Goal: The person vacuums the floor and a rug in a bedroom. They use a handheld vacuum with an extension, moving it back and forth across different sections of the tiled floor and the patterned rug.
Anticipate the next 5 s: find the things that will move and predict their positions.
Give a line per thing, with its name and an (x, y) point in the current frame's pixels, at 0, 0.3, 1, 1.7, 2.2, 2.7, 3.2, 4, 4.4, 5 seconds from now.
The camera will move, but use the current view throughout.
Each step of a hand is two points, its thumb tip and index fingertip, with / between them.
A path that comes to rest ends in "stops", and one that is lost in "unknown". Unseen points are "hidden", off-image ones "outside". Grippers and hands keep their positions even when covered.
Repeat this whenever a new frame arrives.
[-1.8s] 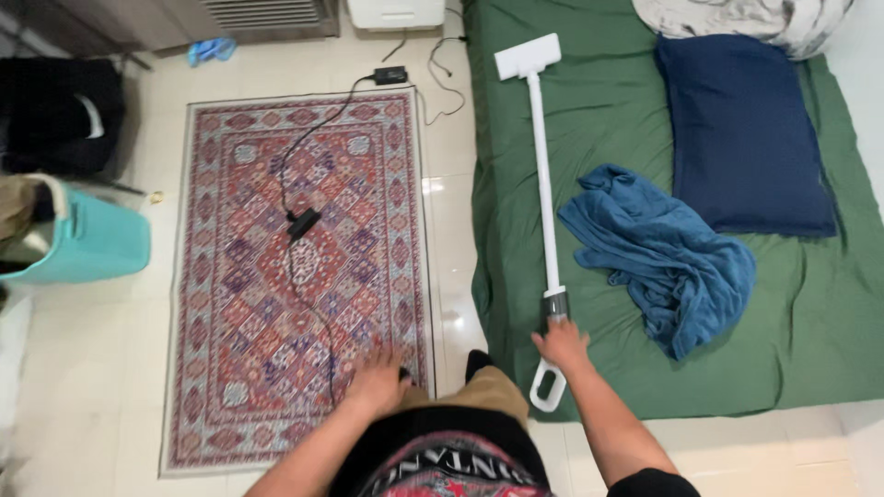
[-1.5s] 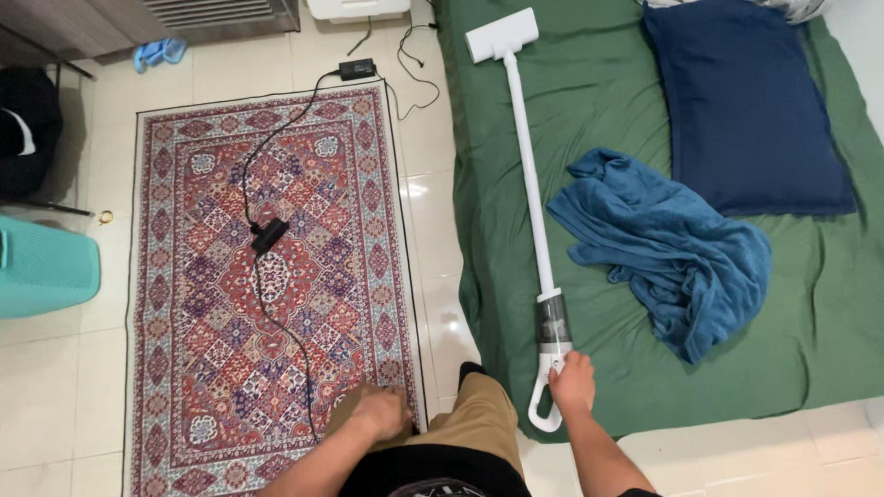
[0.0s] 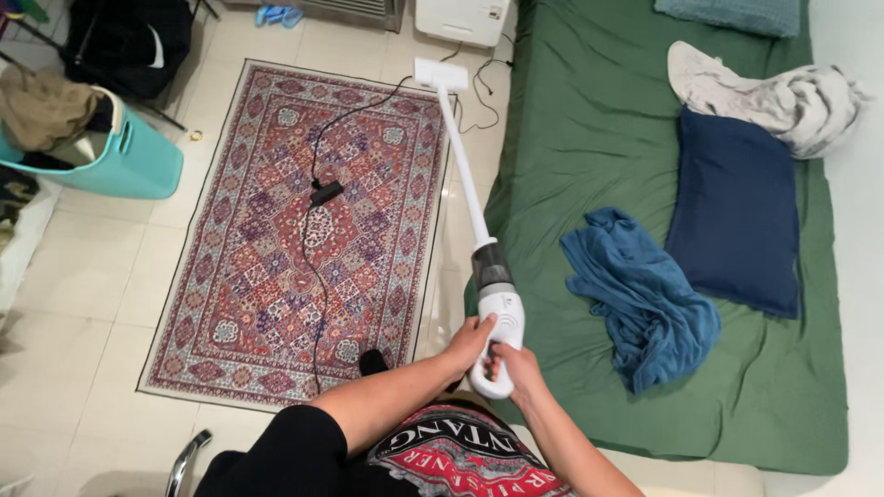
white handheld vacuum body: (497, 298) (447, 307) (347, 304) (329, 254) (278, 269) (349, 207) (439, 190) (364, 186) (371, 213) (390, 147)
white vacuum extension tube with floor head: (459, 152) (428, 201) (386, 218) (397, 179) (376, 206) (409, 162) (439, 172) (406, 166) (409, 200) (410, 137)
left hand: (492, 317)/(497, 331) (459, 343)/(462, 345) (414, 331)/(418, 337) (388, 302)/(394, 303) (400, 310)/(391, 289) (426, 266)/(427, 263) (467, 288)/(458, 278) (426, 293)/(419, 244) (435, 332)/(451, 287) (440, 251)/(423, 194)
right hand: (496, 348)/(495, 354) (456, 348)/(454, 355) (379, 370)/(394, 356) (399, 294)/(415, 286) (386, 316)/(384, 314) (413, 259)/(425, 255) (508, 281)/(514, 267) (425, 279)/(437, 274) (443, 325)/(455, 314) (426, 213)/(434, 218)

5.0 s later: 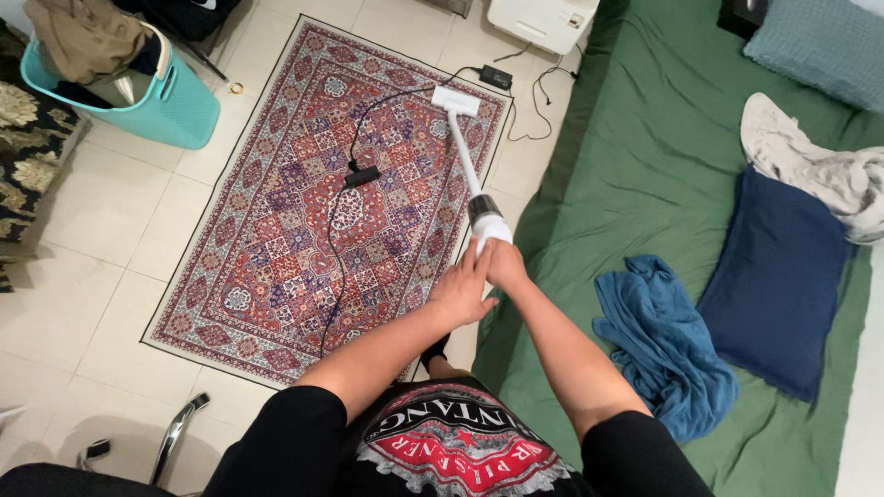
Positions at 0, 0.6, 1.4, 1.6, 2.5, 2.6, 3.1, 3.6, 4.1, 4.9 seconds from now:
white handheld vacuum body: (489, 226) (525, 240) (503, 203) (486, 195) (453, 353) (444, 324) (478, 224) (462, 304) (448, 371) (503, 216)
white vacuum extension tube with floor head: (463, 149) (475, 157) (465, 126) (457, 117) (428, 232) (430, 214) (470, 148) (449, 200) (426, 247) (477, 141)
left hand: (494, 305)/(486, 240) (518, 318)/(537, 270) (517, 274)/(489, 222) (496, 255)/(465, 209) (416, 352)/(430, 348) (412, 346)/(428, 335) (400, 316)/(415, 289) (412, 340)/(424, 310) (422, 360)/(440, 330) (458, 319)/(453, 292)
right hand: (477, 249)/(484, 254) (528, 291)/(527, 275) (488, 237)/(503, 235) (466, 228)/(481, 223) (434, 407)/(450, 401) (424, 367)/(439, 362) (455, 249)/(474, 242) (434, 350)/(453, 341) (426, 432)/(440, 423) (488, 246)/(500, 236)

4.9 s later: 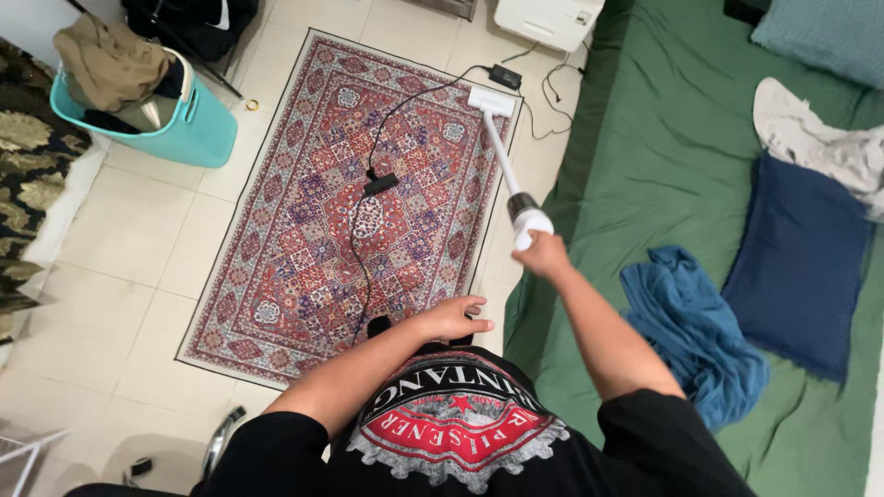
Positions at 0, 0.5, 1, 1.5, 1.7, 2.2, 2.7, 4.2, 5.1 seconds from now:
white handheld vacuum body: (529, 222) (589, 320) (601, 247) (558, 209) (533, 214) (545, 265) (609, 292) (555, 254) (481, 201)
white vacuum extension tube with floor head: (500, 150) (519, 225) (526, 175) (503, 146) (493, 147) (495, 192) (510, 218) (457, 185) (402, 144)
left hand: (491, 327)/(483, 300) (534, 323)/(523, 293) (526, 320)/(511, 291) (520, 320)/(503, 293) (521, 319)/(505, 292) (523, 321)/(506, 294) (523, 319)/(508, 292) (526, 294)/(525, 251) (500, 274)/(493, 240)
right hand: (515, 253)/(526, 243) (600, 383)/(605, 369) (614, 296)/(618, 283) (559, 248)/(563, 234) (526, 251)/(533, 237) (544, 308)/(551, 299) (637, 351)/(639, 335) (581, 325)/(570, 301) (505, 240)/(510, 229)

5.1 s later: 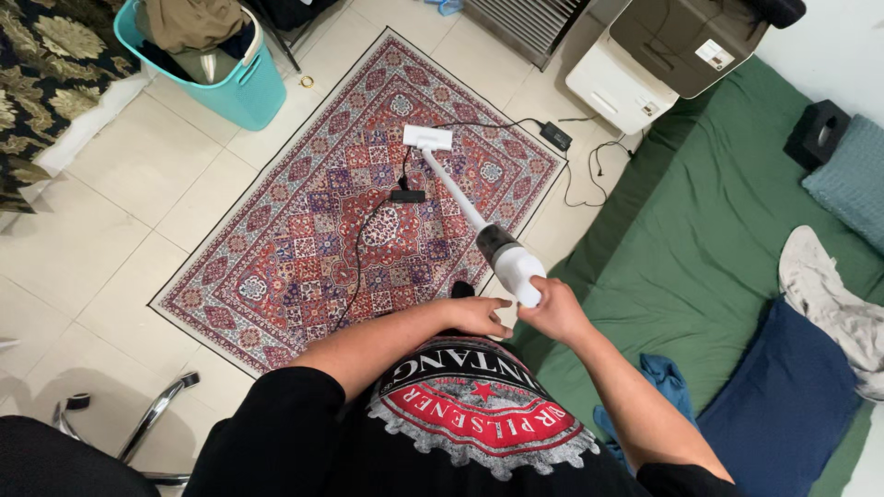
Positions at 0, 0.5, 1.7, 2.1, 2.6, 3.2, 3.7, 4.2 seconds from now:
white handheld vacuum body: (511, 262) (505, 262) (475, 244) (456, 224) (454, 131) (568, 226) (535, 239) (497, 210)
white vacuum extension tube with floor head: (453, 186) (445, 193) (425, 169) (412, 159) (409, 87) (481, 160) (478, 160) (483, 170)
left hand: (508, 338)/(508, 300) (495, 341)/(491, 315) (472, 267)/(483, 276) (441, 238)/(460, 251) (434, 267)/(438, 269) (460, 269)/(464, 275) (489, 254)/(491, 264) (469, 199)/(490, 224)
right hand: (524, 307)/(531, 298) (509, 338)/(506, 318) (462, 307)/(473, 289) (438, 271)/(447, 258) (442, 174)/(446, 157) (572, 266)/(570, 253) (550, 270)/(552, 266) (516, 248)/(518, 246)

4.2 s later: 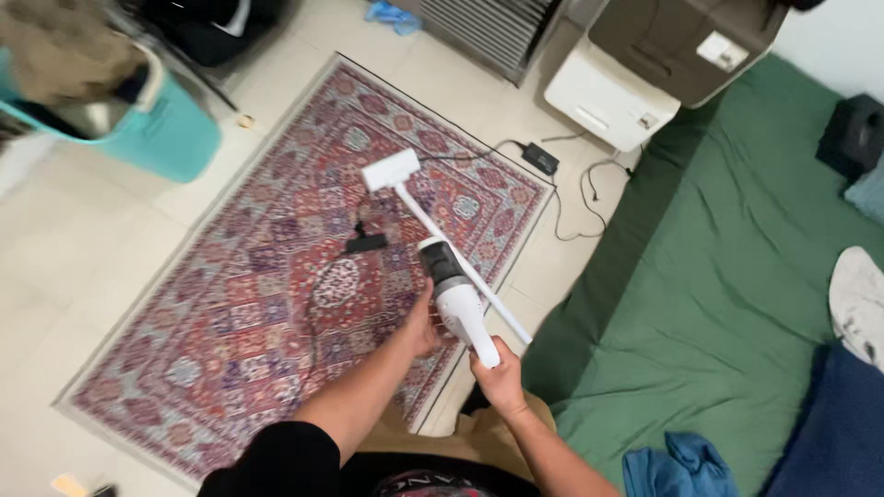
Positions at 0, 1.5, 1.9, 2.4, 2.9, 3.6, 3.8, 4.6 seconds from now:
white handheld vacuum body: (456, 297) (423, 343) (426, 353) (439, 354) (460, 355) (461, 355) (460, 353) (470, 359)
white vacuum extension tube with floor head: (445, 243) (438, 204) (423, 217) (421, 216) (437, 212) stops
left hand: (425, 279)/(454, 304) (424, 338)/(424, 334) (413, 334)/(443, 359) (413, 340)/(459, 345) (463, 340)/(467, 353) (464, 350)/(464, 354) (458, 345)/(464, 347) (460, 351)/(474, 354)
right hand: (473, 353)/(476, 350) (446, 237)/(442, 243) (427, 261)/(429, 272) (431, 260)/(429, 272) (442, 263)/(442, 274) (438, 259)/(440, 271) stops

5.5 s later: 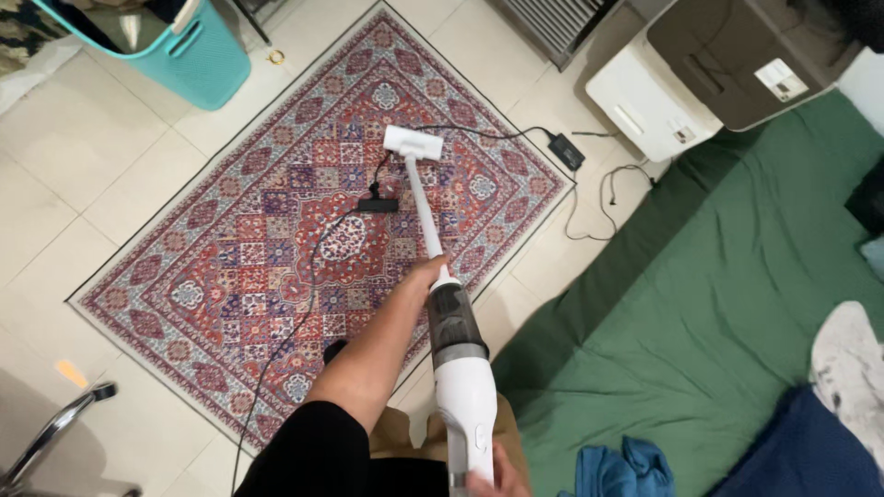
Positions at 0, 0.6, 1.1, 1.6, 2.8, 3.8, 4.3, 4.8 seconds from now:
white handheld vacuum body: (463, 376) (518, 350) (519, 353) (508, 361) (552, 371) (588, 368) (592, 416) (571, 431)
white vacuum extension tube with floor head: (424, 210) (441, 198) (443, 201) (444, 209) (462, 201) (506, 151) (520, 127) (511, 127)
left hand: (449, 255)/(450, 266) (473, 227)/(479, 238) (472, 226)/(476, 242) (475, 244)/(478, 257) (492, 227)/(492, 237) (544, 188)/(540, 200) (560, 182)/(557, 201) (551, 230)/(549, 244)
right hand: (474, 421)/(462, 426) (533, 428)/(534, 422) (530, 434)/(544, 416) (520, 445)/(538, 424) (577, 429)/(556, 417) (612, 428)/(584, 432) outside outside

